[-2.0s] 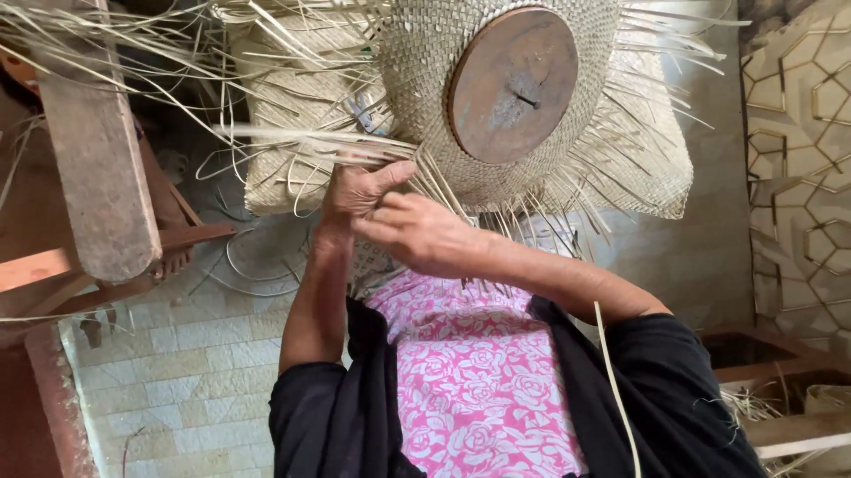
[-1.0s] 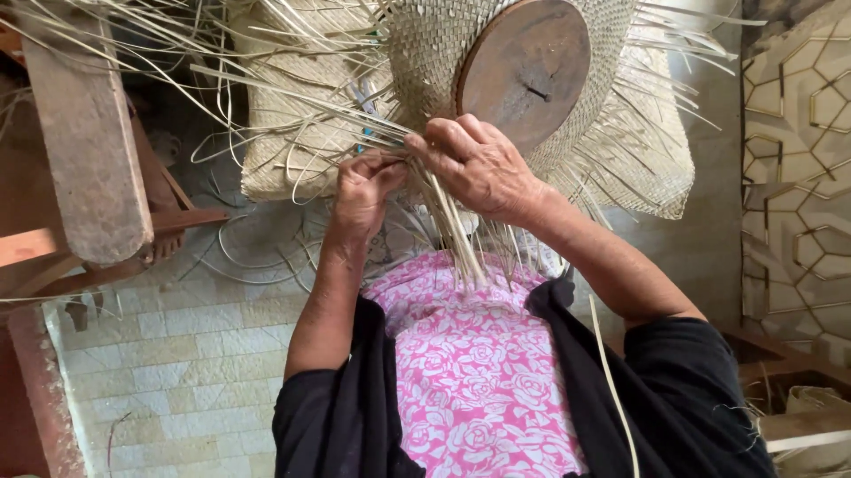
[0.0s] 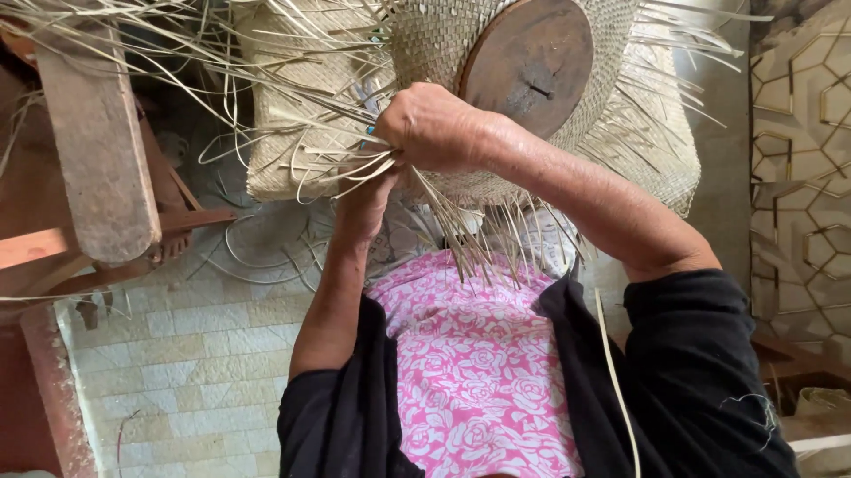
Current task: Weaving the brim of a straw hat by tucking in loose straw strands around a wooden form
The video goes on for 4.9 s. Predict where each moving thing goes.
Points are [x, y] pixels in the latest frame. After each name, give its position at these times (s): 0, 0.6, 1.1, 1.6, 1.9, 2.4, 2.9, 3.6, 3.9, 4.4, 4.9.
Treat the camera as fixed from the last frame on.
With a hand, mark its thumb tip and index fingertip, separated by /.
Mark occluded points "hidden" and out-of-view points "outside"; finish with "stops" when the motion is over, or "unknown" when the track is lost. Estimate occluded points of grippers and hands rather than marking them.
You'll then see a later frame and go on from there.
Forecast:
left hand: [406, 162]/[403, 163] [410, 164]/[413, 174] [418, 157]/[421, 161] [422, 158]/[417, 171] [417, 151]/[413, 166] [420, 152]/[412, 162] [412, 152]/[412, 161] [420, 140]/[416, 166] [421, 144]/[425, 145] [426, 137]/[420, 159] [432, 141]/[424, 154]
right hand: [391, 146]/[405, 144] [413, 170]/[428, 175] [394, 151]/[406, 143] [420, 157]/[418, 161] [391, 137]/[418, 133] [417, 161]/[420, 157] [403, 143]/[412, 138] [403, 130]/[423, 127] [426, 153]/[430, 155] [405, 120]/[426, 115] [443, 141]/[454, 157]

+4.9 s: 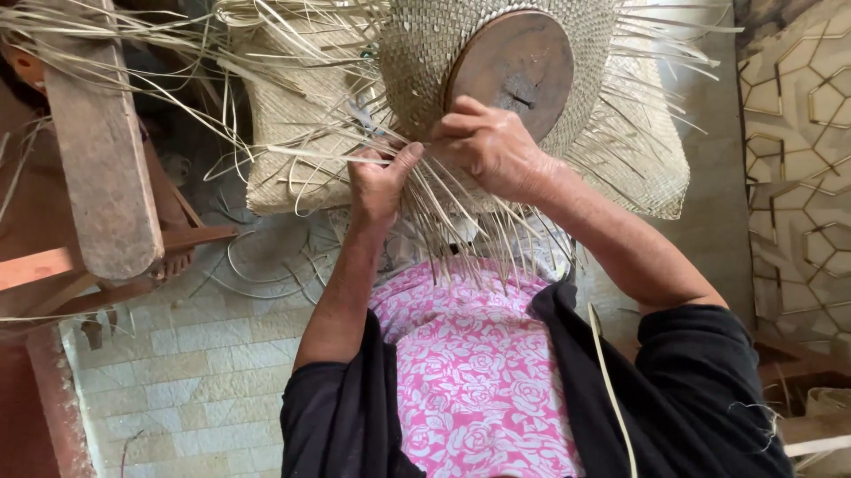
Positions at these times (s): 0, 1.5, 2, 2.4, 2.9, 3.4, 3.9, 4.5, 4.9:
left hand: [421, 149]/[415, 161] [417, 157]/[409, 156] [418, 146]/[415, 156] [411, 157]/[403, 160] [415, 143]/[409, 145] [412, 159]/[402, 155] [398, 174]/[397, 163] [389, 178]/[393, 169] [387, 172]/[381, 182]
right hand: [431, 148]/[442, 163] [403, 151]/[415, 146] [417, 145]/[399, 143] [437, 130]/[436, 138] [392, 245]/[394, 242] [373, 241]/[359, 236] [419, 166]/[427, 176] [373, 154]/[375, 164] [359, 154]/[359, 165]

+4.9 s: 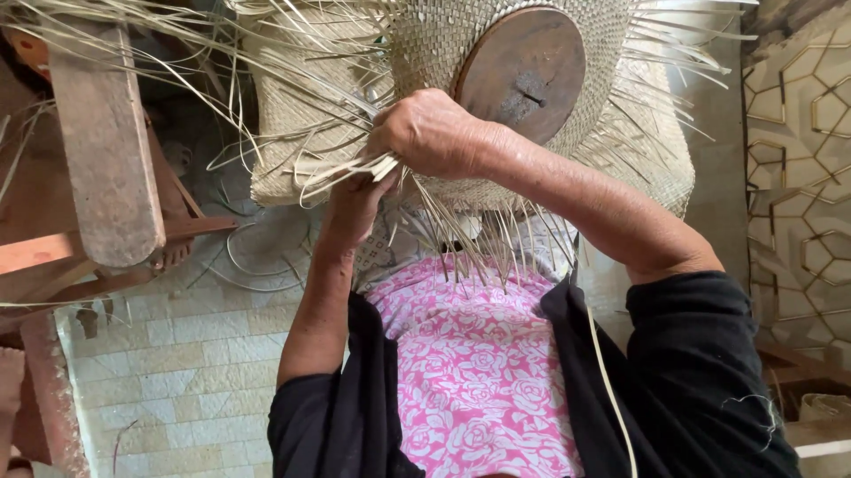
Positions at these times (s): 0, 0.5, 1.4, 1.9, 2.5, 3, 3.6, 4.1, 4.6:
left hand: [398, 168]/[391, 177] [409, 162]/[410, 164] [407, 157]/[403, 155] [414, 154]/[403, 173] [418, 156]/[402, 179] [419, 146]/[419, 155] [427, 144]/[415, 161] [417, 145]/[413, 152] [426, 147]/[414, 174]
right hand: [372, 148]/[371, 160] [380, 145]/[400, 153] [392, 167]/[404, 159] [365, 121]/[393, 129] [421, 149]/[413, 153] [398, 142]/[408, 132] [420, 139]/[429, 146] [408, 137]/[420, 138] [406, 126]/[420, 134]

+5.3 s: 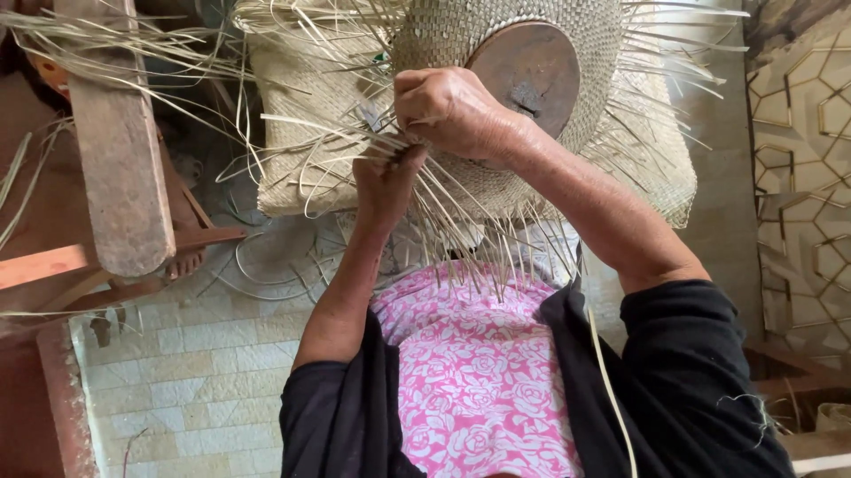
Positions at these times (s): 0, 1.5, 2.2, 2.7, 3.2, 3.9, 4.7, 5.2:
left hand: [419, 146]/[419, 162] [414, 161]/[422, 172] [398, 135]/[397, 158] [404, 167]/[404, 163] [396, 164]/[401, 161] [394, 156]/[384, 171] [403, 159]/[403, 156] [397, 154]/[403, 148]
right hand: [402, 123]/[412, 128] [426, 152]/[408, 142] [389, 217]/[387, 216] [429, 171]/[446, 150] [409, 163]/[391, 154] [367, 146]/[384, 151] [366, 152]/[392, 143] [396, 158]/[406, 160]

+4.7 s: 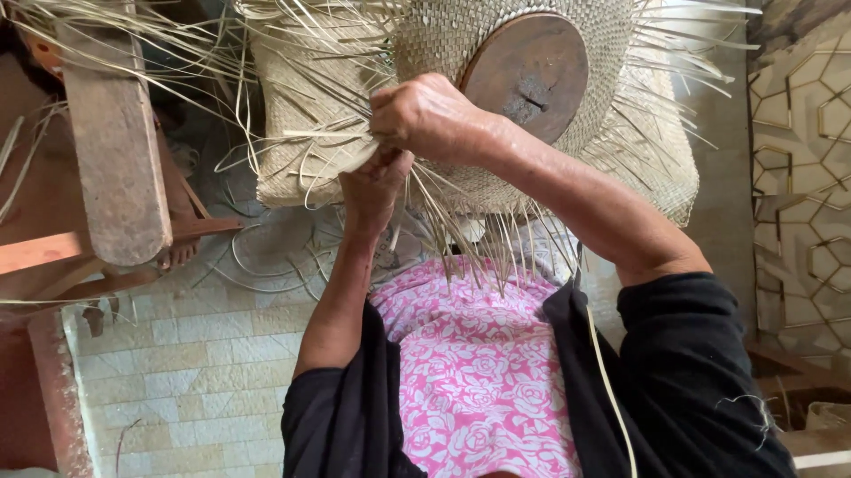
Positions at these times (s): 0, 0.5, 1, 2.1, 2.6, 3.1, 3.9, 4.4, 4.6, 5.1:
single long straw strand: [609, 392] [609, 392] [609, 392] [609, 392] [609, 392] [609, 392] [609, 392] [618, 369] [529, 309] [432, 180]
left hand: [409, 155]/[408, 151] [404, 150]/[410, 143] [411, 146]/[395, 171] [411, 142]/[411, 140] [415, 136]/[409, 158] [423, 144]/[405, 170] [424, 139]/[410, 151] [427, 145]/[404, 153] [410, 144]/[391, 146] [410, 169]/[407, 168]
right hand: [372, 147]/[399, 138] [403, 154]/[412, 155] [382, 130]/[413, 127] [404, 132]/[416, 139] [392, 114]/[411, 122] [436, 142]/[441, 156] [436, 223]/[439, 225] [535, 402]/[520, 409] [527, 333]/[513, 349] [434, 191]/[442, 200]

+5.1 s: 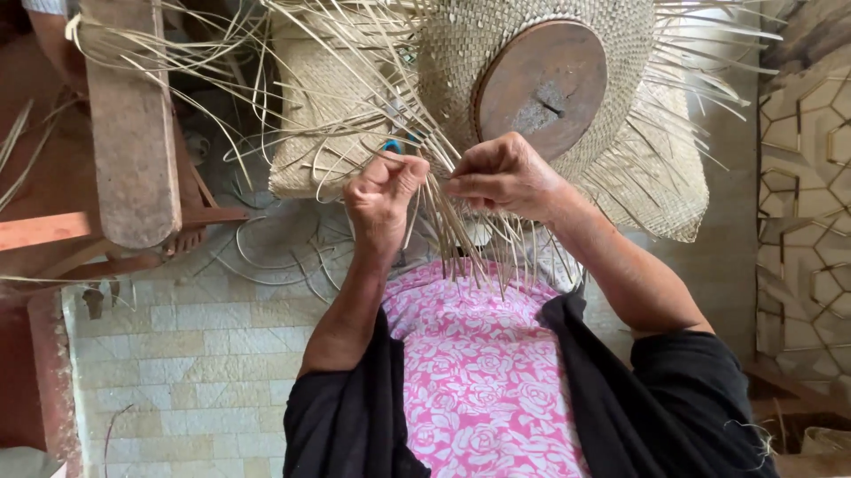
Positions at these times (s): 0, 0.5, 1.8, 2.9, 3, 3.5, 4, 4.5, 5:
single long straw strand: [445, 179] [473, 158] [478, 153] [482, 79] [482, 79] [487, 65] [488, 64] [489, 61] [502, 50]
left hand: [426, 167]/[423, 166] [357, 141]/[354, 149] [409, 148]/[399, 152] [412, 142]/[412, 150] [412, 142]/[411, 151] [412, 149]/[416, 156] [418, 143]/[423, 149] [421, 139]/[422, 144] [419, 143]/[414, 155]
right hand: [450, 190]/[457, 199] [575, 172]/[572, 182] [428, 152]/[437, 161] [465, 126]/[473, 125] [457, 129]/[466, 126] [419, 143]/[415, 140] [420, 152]/[419, 152] [418, 137]/[425, 139] [409, 140]/[414, 134]

